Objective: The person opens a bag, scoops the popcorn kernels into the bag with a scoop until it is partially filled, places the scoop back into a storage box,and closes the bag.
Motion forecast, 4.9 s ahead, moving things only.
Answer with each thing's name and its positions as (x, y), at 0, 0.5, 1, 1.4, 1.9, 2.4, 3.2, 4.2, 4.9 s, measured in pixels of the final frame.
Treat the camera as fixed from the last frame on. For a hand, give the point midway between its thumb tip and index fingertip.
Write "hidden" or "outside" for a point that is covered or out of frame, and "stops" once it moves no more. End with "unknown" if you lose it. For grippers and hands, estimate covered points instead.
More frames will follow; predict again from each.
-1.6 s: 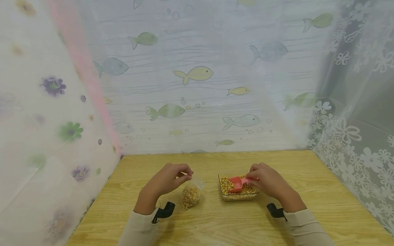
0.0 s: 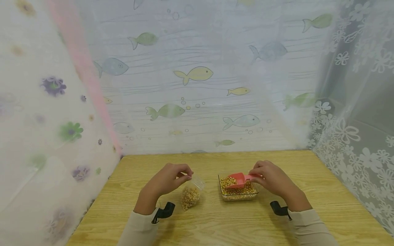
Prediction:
pink plastic scoop: (238, 180) (238, 179) (236, 177) (235, 177) (231, 177) (224, 175) (213, 176) (205, 179) (201, 179)
right hand: (247, 179) (247, 177) (246, 177) (245, 176) (241, 176) (235, 174) (223, 173) (212, 175) (208, 174)

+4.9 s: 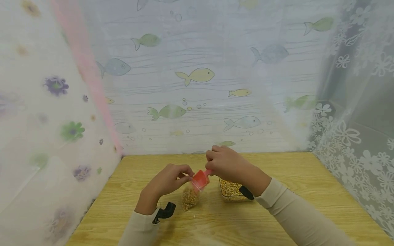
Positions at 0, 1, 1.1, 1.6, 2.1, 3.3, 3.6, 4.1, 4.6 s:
pink plastic scoop: (201, 180) (209, 170) (211, 171) (228, 175) (245, 177) (249, 180) (246, 184) (243, 184) (240, 185)
right hand: (208, 174) (222, 168) (223, 169) (241, 174) (256, 177) (259, 180) (255, 183) (252, 184) (248, 184)

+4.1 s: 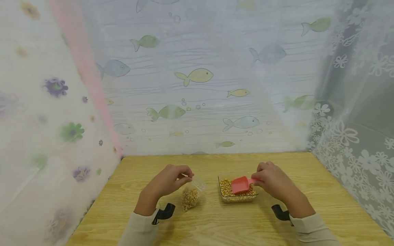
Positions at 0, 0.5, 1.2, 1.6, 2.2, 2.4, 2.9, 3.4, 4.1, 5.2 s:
pink plastic scoop: (242, 184) (239, 185) (238, 187) (236, 187) (234, 187) (234, 187) (235, 186) (236, 185) (235, 183) (234, 179)
right hand: (251, 184) (247, 184) (245, 185) (243, 185) (241, 184) (242, 184) (242, 184) (244, 183) (245, 181) (245, 179)

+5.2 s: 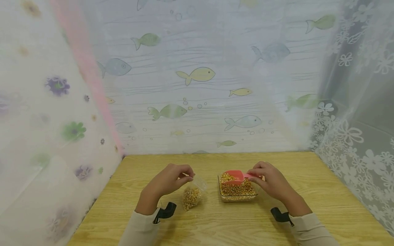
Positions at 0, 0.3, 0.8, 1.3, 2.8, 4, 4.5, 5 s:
pink plastic scoop: (235, 178) (234, 177) (232, 177) (228, 175) (208, 179) (203, 177) (203, 175) (216, 172)
right hand: (246, 177) (246, 177) (244, 177) (239, 176) (218, 175) (209, 171) (210, 169) (225, 169)

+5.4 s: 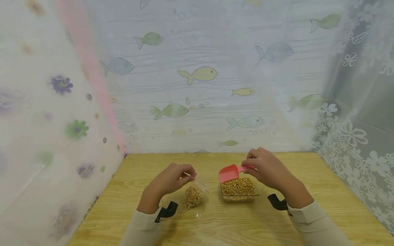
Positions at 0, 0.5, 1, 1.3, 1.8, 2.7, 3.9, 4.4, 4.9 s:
pink plastic scoop: (231, 173) (244, 179) (244, 183) (242, 184) (237, 183) (235, 184) (237, 178) (236, 176) (231, 175)
right hand: (241, 171) (254, 177) (252, 181) (250, 182) (245, 182) (243, 182) (247, 177) (246, 176) (241, 174)

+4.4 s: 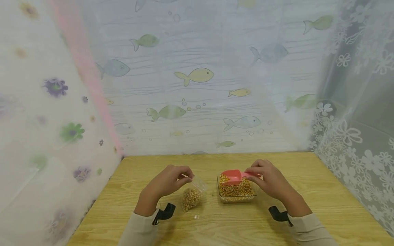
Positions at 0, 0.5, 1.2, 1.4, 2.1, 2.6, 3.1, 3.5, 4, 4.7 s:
pink plastic scoop: (233, 177) (228, 176) (216, 176) (213, 177) (205, 179) (202, 179) (199, 179) (214, 175) (238, 184) (236, 193)
right hand: (244, 176) (238, 174) (226, 175) (223, 175) (214, 175) (210, 174) (207, 174) (225, 173) (247, 182) (204, 180)

